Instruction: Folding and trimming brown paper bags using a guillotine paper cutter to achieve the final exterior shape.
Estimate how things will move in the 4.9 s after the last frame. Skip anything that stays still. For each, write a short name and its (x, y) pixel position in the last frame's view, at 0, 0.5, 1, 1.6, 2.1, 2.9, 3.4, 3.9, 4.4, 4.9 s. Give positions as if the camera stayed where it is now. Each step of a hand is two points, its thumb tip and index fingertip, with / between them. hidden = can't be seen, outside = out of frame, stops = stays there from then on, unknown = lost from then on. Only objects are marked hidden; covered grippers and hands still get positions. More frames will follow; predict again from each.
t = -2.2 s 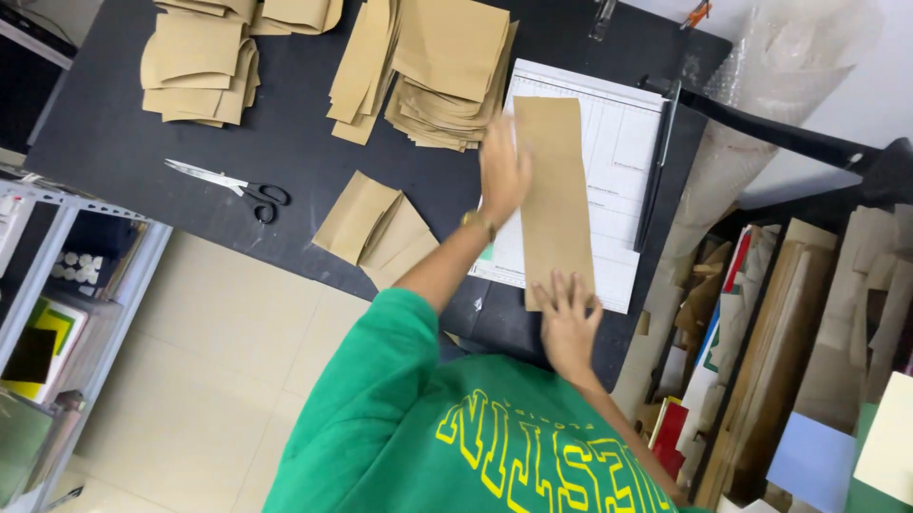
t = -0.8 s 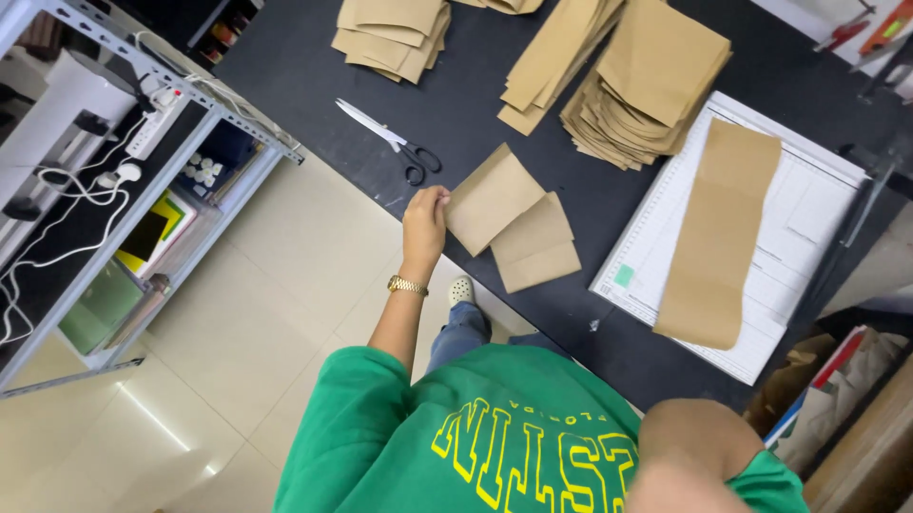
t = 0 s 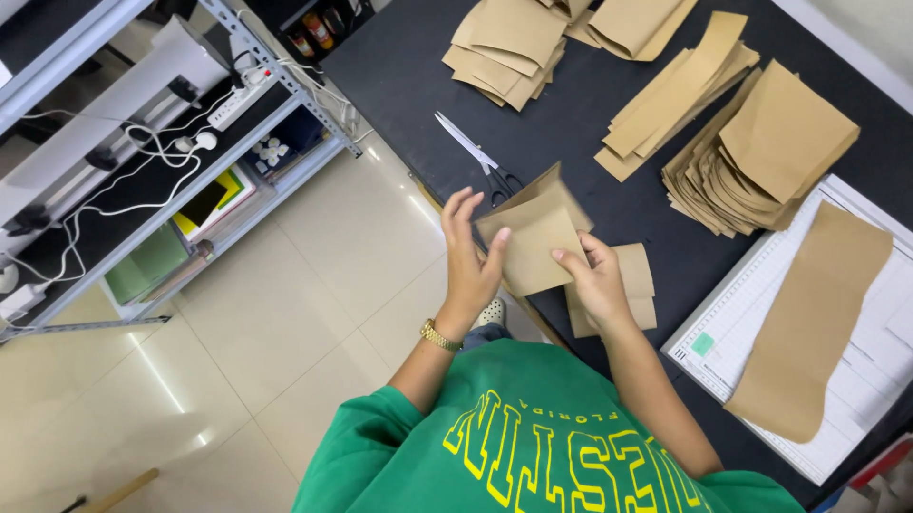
brown paper strip: (536, 235) (521, 282) (555, 348) (558, 352) (538, 347) (510, 300) (513, 336) (508, 333) (517, 335) (535, 342)
left hand: (506, 233)/(482, 200) (486, 277)/(507, 265) (544, 331)/(549, 320) (570, 351)/(556, 334) (526, 351)/(533, 322) (499, 283)/(494, 289) (498, 327)/(500, 333) (498, 335)/(496, 330) (506, 339)/(503, 338) (525, 352)/(517, 342)
right hand: (551, 245)/(555, 239) (521, 315)/(514, 287) (564, 322)/(581, 303) (560, 347)/(585, 320) (548, 357)/(550, 331) (521, 302)/(523, 286) (514, 349)/(522, 342) (516, 337)/(516, 319) (528, 347)/(527, 338) (543, 357)/(539, 340)

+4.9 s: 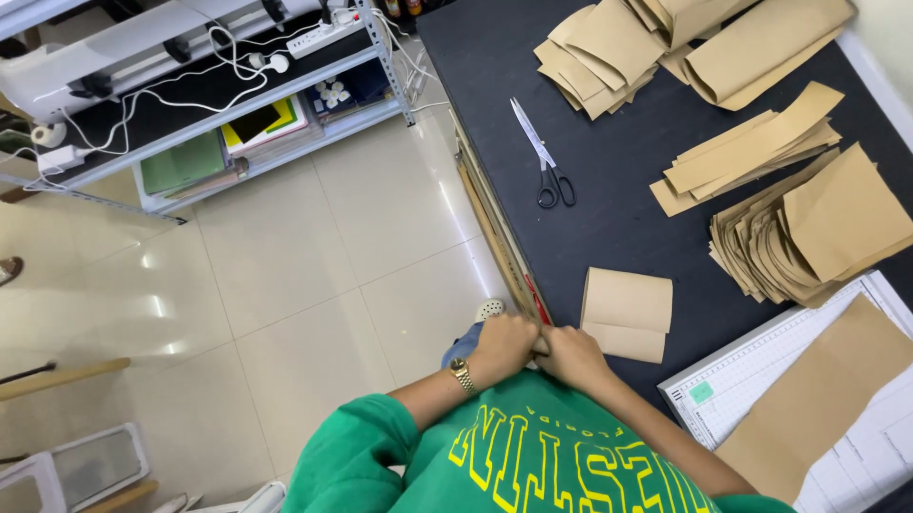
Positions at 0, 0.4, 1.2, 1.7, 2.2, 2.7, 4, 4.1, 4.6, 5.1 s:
brown paper strip: (541, 343) (543, 355) (555, 367) (556, 350) (559, 348) (565, 330) (562, 332) (554, 333) (546, 338) (563, 356)
left hand: (527, 351)/(522, 340) (539, 373)/(524, 357) (554, 385)/(539, 377) (550, 368)/(543, 354) (552, 361)/(548, 346) (549, 332)/(549, 323) (550, 316)/(550, 318) (541, 326)/(539, 327) (537, 331)/(535, 324) (553, 340)/(554, 338)
right hand: (542, 361)/(543, 344) (546, 372)/(548, 361) (561, 385)/(572, 382) (553, 373)/(560, 367) (556, 366)/(556, 349) (565, 345)/(566, 319) (558, 342)/(564, 331) (558, 344)/(559, 326) (556, 341)/(560, 325) (569, 354)/(573, 338)

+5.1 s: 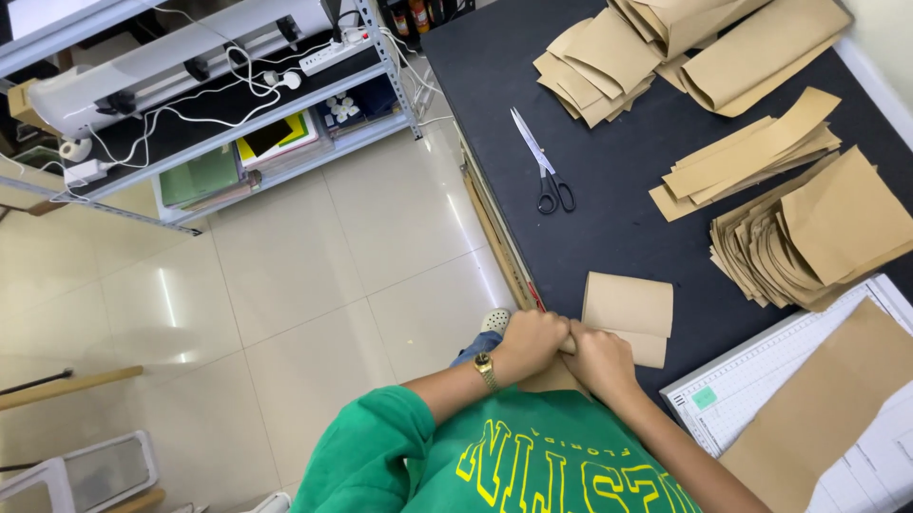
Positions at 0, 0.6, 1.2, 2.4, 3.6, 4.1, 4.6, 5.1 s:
brown paper strip: (561, 356) (560, 388) (553, 355) (535, 291) (586, 275) (605, 274) (605, 267) (613, 280)
left hand: (550, 341)/(552, 339) (554, 369)/(554, 360) (556, 329)/(555, 319) (527, 291)/(523, 286) (582, 254)/(578, 260) (603, 251)/(600, 257) (585, 295)/(585, 278) (601, 277)/(596, 276)
right hand: (567, 355)/(572, 340) (563, 383)/(572, 368) (564, 339)/(578, 329) (545, 301)/(548, 291) (575, 282)/(590, 276) (593, 285)/(605, 290) (621, 267)/(623, 269) (621, 286)/(623, 292)

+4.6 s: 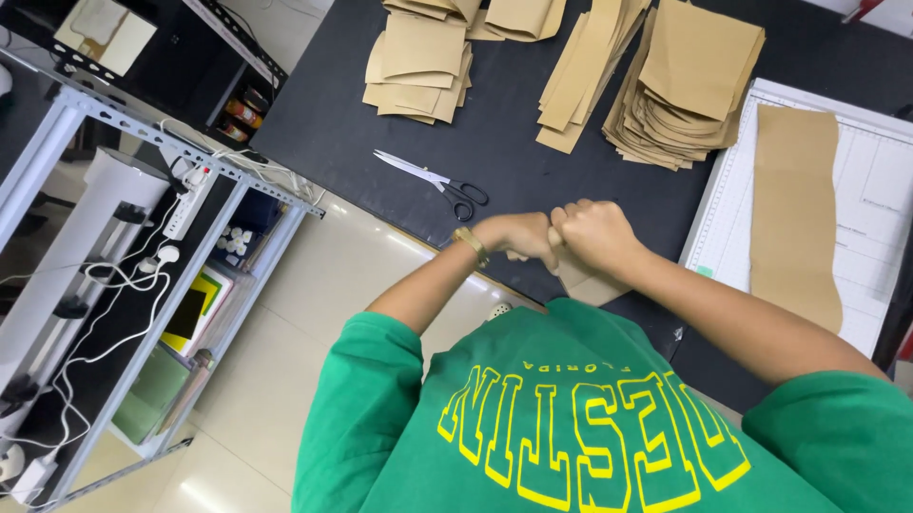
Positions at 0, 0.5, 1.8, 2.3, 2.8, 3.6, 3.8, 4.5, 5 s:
brown paper strip: (553, 237) (567, 240) (619, 222) (485, 159) (835, 239) (775, 241) (783, 232) (786, 227) (790, 225)
left hand: (556, 272)/(544, 255) (557, 246)/(553, 247) (622, 232)/(588, 204) (489, 208)/(441, 189) (827, 304)/(861, 287) (779, 338)/(802, 315) (783, 348)/(802, 317) (767, 352)/(802, 315) (792, 333)/(781, 295)
right hand: (567, 228)/(570, 228) (578, 240)/(584, 244) (711, 207)/(711, 186) (832, 275)/(815, 259) (894, 297)/(880, 286) (774, 207)/(789, 188) (783, 180)/(806, 160) (783, 146)/(789, 117) (776, 153)/(792, 120)

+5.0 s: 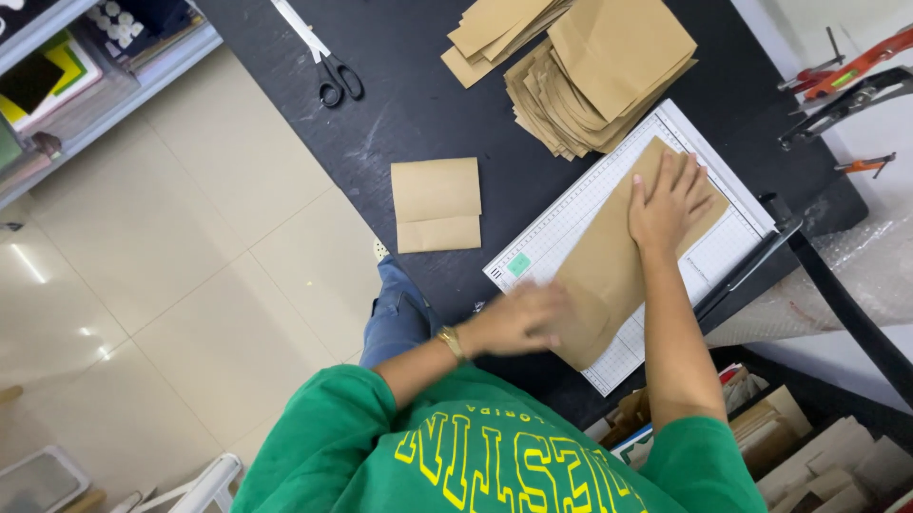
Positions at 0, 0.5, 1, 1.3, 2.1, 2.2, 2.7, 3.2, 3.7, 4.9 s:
brown paper strip: (437, 205) (437, 204) (409, 189) (350, 246) (288, 214) (297, 235) (330, 311) (345, 288) (353, 279) (353, 305)
left hand: (553, 339)/(565, 305) (427, 219)/(425, 159) (383, 194)/(363, 172) (343, 228)/(321, 217) (289, 212)/(296, 182) (297, 228)/(303, 205) (338, 310)/(333, 270) (347, 260)/(346, 256) (361, 283)/(363, 267) (351, 305)/(349, 300)
right hand: (637, 177)/(667, 153) (642, 184)/(667, 157) (470, 232)/(470, 200) (380, 244)/(377, 218) (342, 204)/(330, 193) (344, 223)/(341, 222) (339, 287)/(346, 295) (360, 295)/(373, 273) (367, 287)/(373, 274) (367, 319)/(372, 299)

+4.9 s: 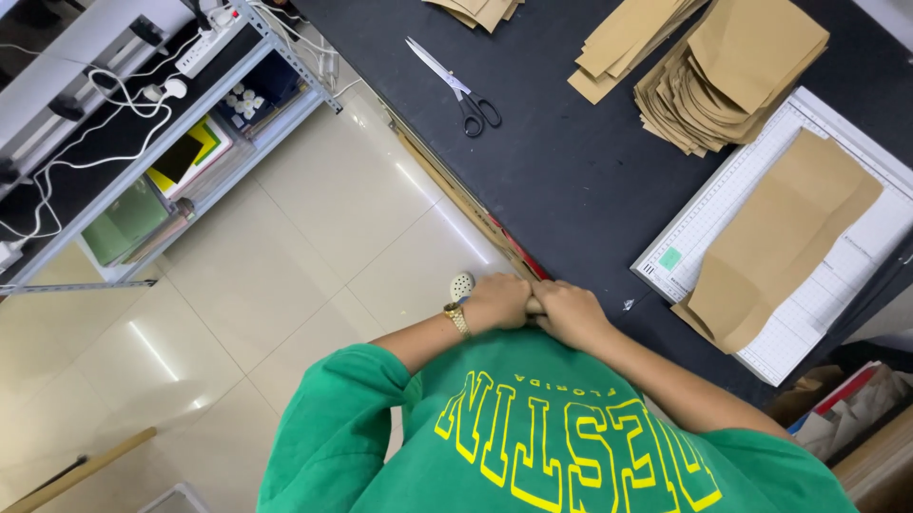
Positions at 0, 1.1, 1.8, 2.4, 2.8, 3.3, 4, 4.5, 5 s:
brown paper strip: (534, 305) (535, 289) (543, 282) (541, 298) (548, 291) (562, 275) (568, 251) (561, 266) (554, 261)
left hand: (522, 308)/(517, 304) (533, 293)/(531, 276) (537, 274)/(534, 266) (534, 281)/(530, 270) (540, 277)/(537, 258) (556, 267)/(537, 257) (551, 244)/(552, 245) (544, 255)/(547, 253) (538, 262)/(539, 255)
right hand: (541, 320)/(540, 301) (551, 296)/(553, 275) (560, 272)/(559, 264) (554, 281)/(555, 261) (558, 277)/(560, 249) (639, 197)/(614, 147) (577, 257)/(579, 250) (559, 281)/(568, 271) (562, 269)/(568, 257)

